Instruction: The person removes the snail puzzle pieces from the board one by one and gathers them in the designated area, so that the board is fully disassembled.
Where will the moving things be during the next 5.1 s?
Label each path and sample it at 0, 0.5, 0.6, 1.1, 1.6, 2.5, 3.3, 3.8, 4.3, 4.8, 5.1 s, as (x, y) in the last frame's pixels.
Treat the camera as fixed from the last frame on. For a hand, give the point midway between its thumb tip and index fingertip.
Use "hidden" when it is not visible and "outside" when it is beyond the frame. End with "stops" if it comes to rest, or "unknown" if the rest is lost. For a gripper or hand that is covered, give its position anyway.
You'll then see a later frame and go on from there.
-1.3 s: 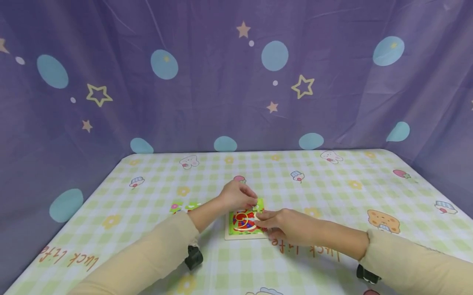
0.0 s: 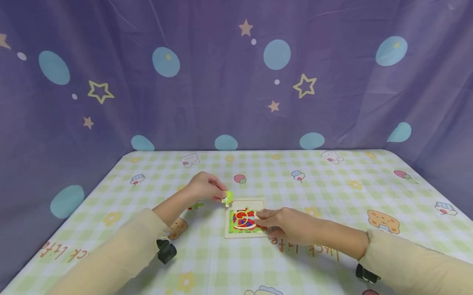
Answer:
green corner puzzle piece: (228, 198) (217, 202) (216, 203) (216, 204) (216, 205) hidden hidden hidden hidden hidden hidden
left hand: (221, 194) (211, 198) (210, 200) (209, 202) (211, 200) (228, 216) (228, 216) (230, 212) stops

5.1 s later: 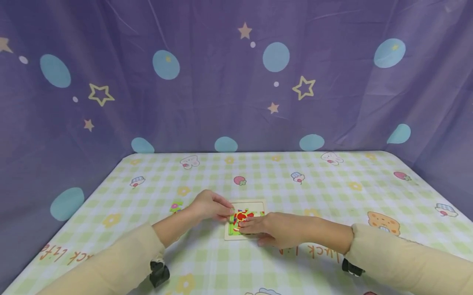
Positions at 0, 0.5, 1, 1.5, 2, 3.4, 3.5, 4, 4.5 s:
green and red shell-edge puzzle piece: (237, 217) (229, 215) (205, 219) (180, 224) (172, 220) stops
left hand: (228, 211) (219, 209) (196, 215) (171, 220) (162, 218) (165, 216) (167, 212) (204, 208) (236, 206)

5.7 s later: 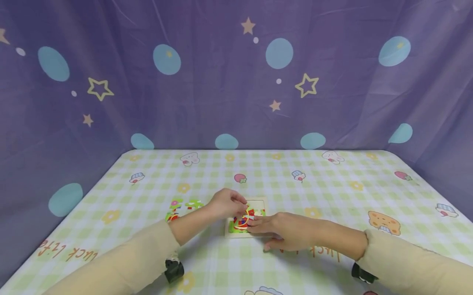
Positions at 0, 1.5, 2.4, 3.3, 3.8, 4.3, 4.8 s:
red and blue shell-center puzzle piece: (248, 212) (230, 204) (198, 217) (190, 218) stops
left hand: (242, 206) (223, 200) (192, 213) (183, 216) (182, 216) (189, 202) (222, 197)

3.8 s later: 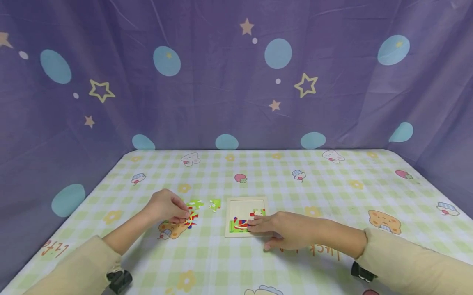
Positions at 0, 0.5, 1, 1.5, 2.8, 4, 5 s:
left hand: (183, 215) (190, 201) (222, 196) (242, 206) (248, 211) stops

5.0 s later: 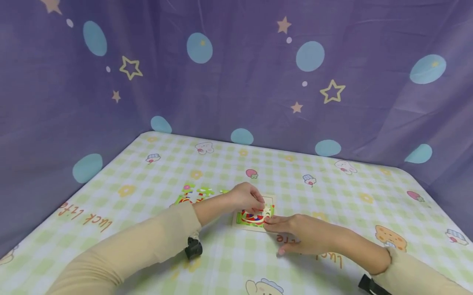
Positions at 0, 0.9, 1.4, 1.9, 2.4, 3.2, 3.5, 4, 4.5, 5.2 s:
pale green snail-face puzzle piece: (265, 211) (257, 193) (235, 198) (221, 208) (222, 208) hidden hidden hidden hidden hidden
left hand: (259, 206) (249, 190) (226, 194) (213, 202) (214, 203) (234, 209) (240, 217) stops

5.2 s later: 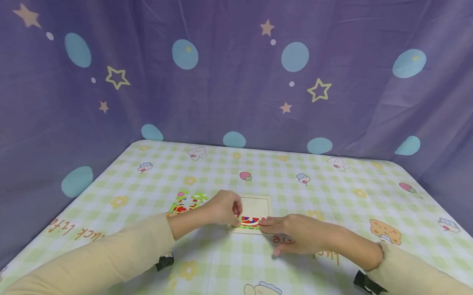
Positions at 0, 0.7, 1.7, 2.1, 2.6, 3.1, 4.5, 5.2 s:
green corner puzzle piece with red shell rim: (239, 221) (238, 220) (225, 215) (206, 215) (179, 224) (167, 226) (169, 219) (169, 219)
left hand: (234, 221) (232, 216) (217, 209) (199, 210) (174, 218) (162, 219) (199, 202) (240, 219)

